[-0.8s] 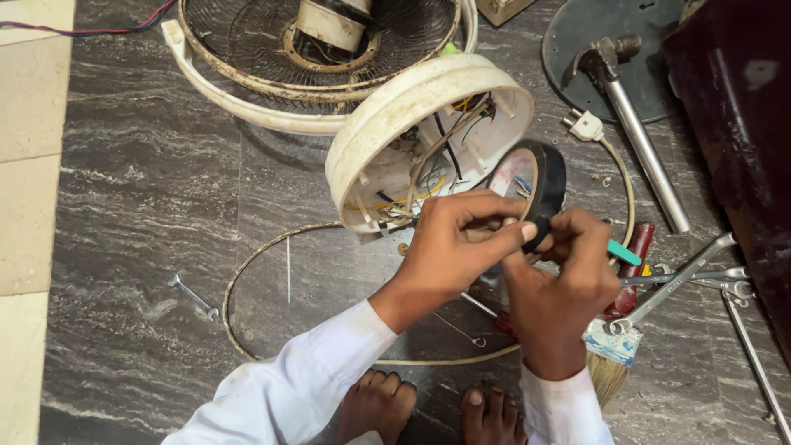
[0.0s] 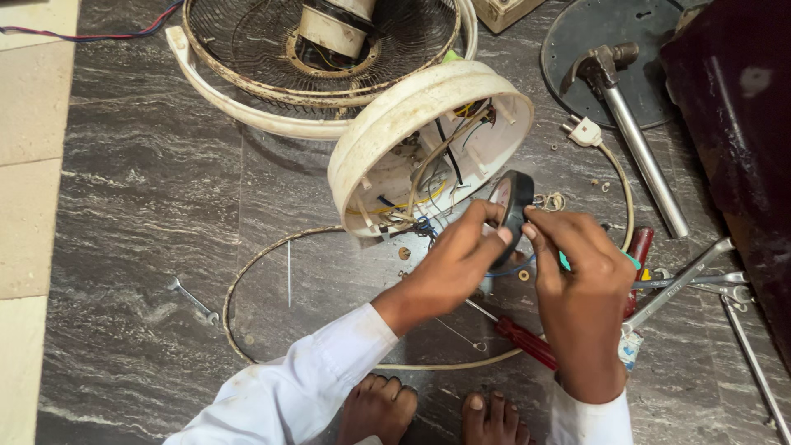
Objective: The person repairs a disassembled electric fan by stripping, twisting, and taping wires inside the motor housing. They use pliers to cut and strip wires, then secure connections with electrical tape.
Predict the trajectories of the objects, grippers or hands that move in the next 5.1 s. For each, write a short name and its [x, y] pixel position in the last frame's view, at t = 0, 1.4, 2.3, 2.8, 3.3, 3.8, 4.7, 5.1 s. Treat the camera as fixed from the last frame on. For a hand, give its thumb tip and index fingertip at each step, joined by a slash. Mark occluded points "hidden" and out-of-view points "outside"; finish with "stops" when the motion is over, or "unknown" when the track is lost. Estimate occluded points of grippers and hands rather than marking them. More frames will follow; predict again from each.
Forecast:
black electrical tape roll: [510, 215] [500, 239] [501, 233] [503, 229] [508, 231] [498, 228] [501, 230] [508, 224]
left hand: [510, 232]/[509, 222] [503, 265]/[509, 246] [495, 252]/[503, 239] [498, 248]/[506, 226] [505, 261]/[515, 242] [500, 262]/[509, 239] [504, 261]/[507, 239] [503, 253]/[505, 239]
right hand: [532, 230]/[531, 208] [520, 252]/[520, 235] [500, 277]/[516, 267] [536, 243]/[536, 224] [525, 243]/[528, 232] [505, 243]/[527, 234] [519, 244]/[517, 230] [517, 240]/[533, 232]

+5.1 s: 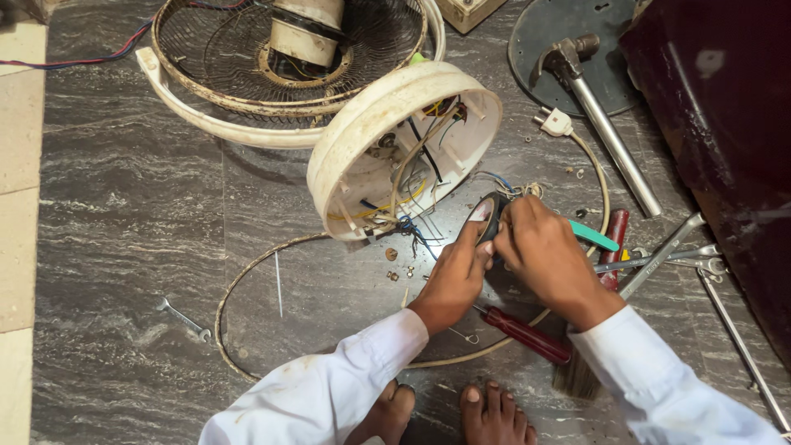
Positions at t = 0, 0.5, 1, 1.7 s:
black electrical tape roll: [489, 218] [486, 214] [488, 221] [524, 227]
left hand: [488, 245]/[488, 232] [484, 227]/[487, 213] [488, 249]/[476, 199] [425, 239]/[443, 208]
right hand: [500, 232]/[514, 223] [513, 229]/[516, 226] [498, 256]/[500, 227] [509, 252]/[508, 244]

